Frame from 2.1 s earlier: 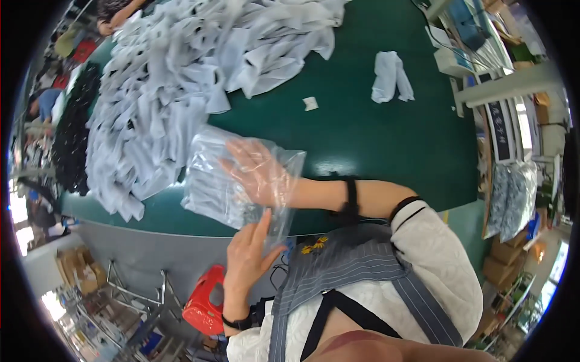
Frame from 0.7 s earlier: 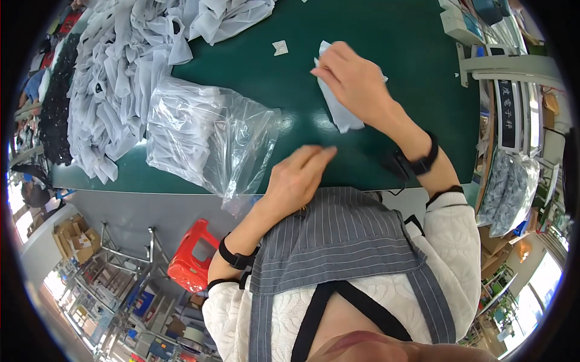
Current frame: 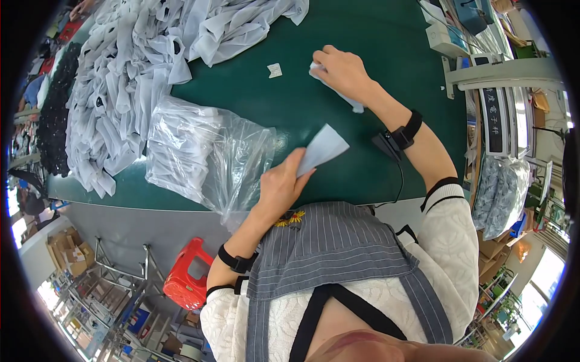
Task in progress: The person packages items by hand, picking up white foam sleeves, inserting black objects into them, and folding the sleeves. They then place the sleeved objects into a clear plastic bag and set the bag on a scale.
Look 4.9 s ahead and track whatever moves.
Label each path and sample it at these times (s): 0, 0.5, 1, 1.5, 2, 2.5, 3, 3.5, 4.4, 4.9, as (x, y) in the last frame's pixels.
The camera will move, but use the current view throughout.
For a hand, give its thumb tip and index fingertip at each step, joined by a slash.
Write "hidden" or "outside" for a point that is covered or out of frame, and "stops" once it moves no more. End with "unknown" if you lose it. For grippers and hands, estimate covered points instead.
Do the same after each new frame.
white foam sleeve: (317, 152) (322, 156) (314, 168) (314, 168) (314, 168) (319, 160) (326, 170) hidden hidden hidden
white foam sleeve: (337, 88) (331, 54) (295, 66) (296, 107) (328, 119) (316, 123) (311, 116) hidden hidden hidden
small black object: hidden (340, 95) (326, 107) (333, 133) (324, 119) hidden hidden hidden hidden hidden
white foam sleeve: hidden hidden hidden hidden hidden hidden hidden (240, 48) (301, 96) (341, 136)
stack of white foam sleeves: hidden hidden hidden hidden hidden hidden hidden (327, 141) (338, 155) (340, 149)
left hand: (307, 169)/(299, 146) (312, 171)/(314, 155) (310, 114)/(299, 100) (315, 130)/(311, 127) (317, 128)/(314, 110) (313, 172)/(318, 156) (320, 175)/(323, 166) (325, 156)/(325, 142) (330, 168)/(327, 148) (330, 170)/(326, 147)
right hand: (323, 60)/(328, 53) (354, 61)/(357, 54) (334, 120)/(333, 103) (336, 144)/(334, 123) (315, 128)/(316, 91) (344, 126)/(343, 110) (349, 125)/(334, 111) (277, 43)/(263, 33) (339, 88)/(344, 90) (335, 81)/(338, 73)

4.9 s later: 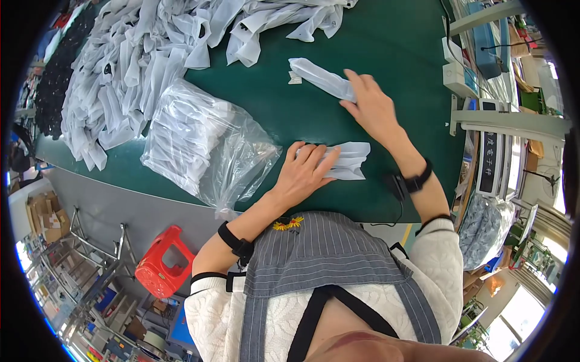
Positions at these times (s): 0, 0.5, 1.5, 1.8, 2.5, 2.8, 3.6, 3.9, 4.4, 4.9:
clear plastic bag of sleeved items: (207, 145) (207, 145) (207, 145) (207, 145) (207, 145) (201, 143) (212, 135) (202, 132) (216, 137) (216, 137)
white foam sleeve: (324, 80) (337, 150) hidden hidden hidden hidden hidden hidden hidden hidden
white foam sleeve: hidden hidden (320, 140) (325, 160) hidden hidden hidden hidden hidden hidden
stack of white foam sleeves: (341, 163) (339, 164) (333, 180) (328, 178) (313, 171) (257, 193) (193, 139) hidden hidden hidden
loose bunch of white foam sleeves: hidden hidden hidden hidden hidden hidden hidden hidden outside (346, 12)
left hand: (327, 181)/(328, 159) (330, 189)/(335, 161) (321, 202)/(329, 170) (321, 201)/(326, 168) (273, 209)/(269, 191) (225, 204)/(219, 192) (251, 200)/(254, 190) (236, 200)/(237, 185) (363, 138)/(393, 105) (511, 230)/(552, 227)
right hand: (350, 97)/(355, 91) (348, 78)/(332, 68) (352, 152)/(339, 132) (345, 180)/(333, 150) (331, 192)/(312, 161) (292, 203)/(251, 183) (183, 167)/(163, 140) (215, 169)/(196, 150) outside (336, 2)/outside

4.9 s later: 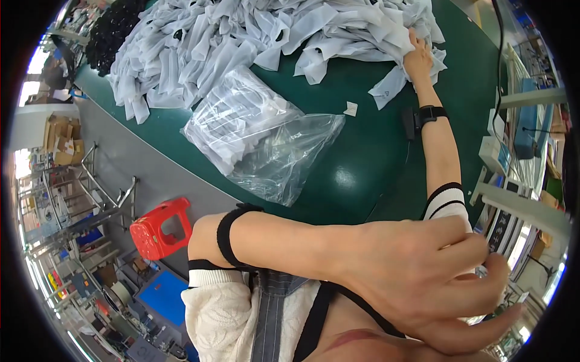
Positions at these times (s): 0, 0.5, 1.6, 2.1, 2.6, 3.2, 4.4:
loose bunch of white foam sleeves: (412, 71) (398, 80) (396, 167) (411, 166) (407, 155) stops
white foam sleeve: hidden hidden (364, 158) (367, 138) (377, 192) (354, 192) (364, 198)
white foam sleeve: hidden hidden hidden hidden (409, 190) (409, 190) (392, 183)
left hand: (477, 306)/(509, 314) (444, 286)/(464, 269) (363, 323)/(369, 329) (361, 324)/(363, 329) (346, 355)/(351, 359) outside outside
right hand: (404, 48)/(411, 31) (363, 56)/(367, 26) (405, 169)/(421, 145) (374, 135)/(375, 125) (397, 208)/(393, 199) (379, 218)/(378, 209) (403, 207)/(404, 197)

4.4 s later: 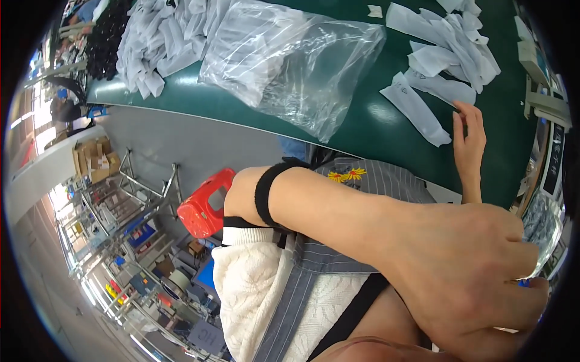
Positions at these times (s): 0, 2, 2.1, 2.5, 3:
white foam sleeve: (415, 110) (418, 133) (420, 131) (417, 131) (416, 139)
white foam sleeve: (441, 87) (423, 117) (425, 115) (425, 116) (423, 128)
white foam sleeve: hidden (422, 61) (422, 61) (446, 53) (425, 113)
left hand: (492, 333)/(511, 333) (406, 121)/(413, 110) (406, 120)/(414, 109) (401, 133)/(413, 114) (398, 135)/(411, 116)
right hand: (459, 115)/(458, 103) (438, 121)/(434, 110) (437, 125)/(431, 114) (480, 70)/(475, 58) (457, 116)/(445, 108)

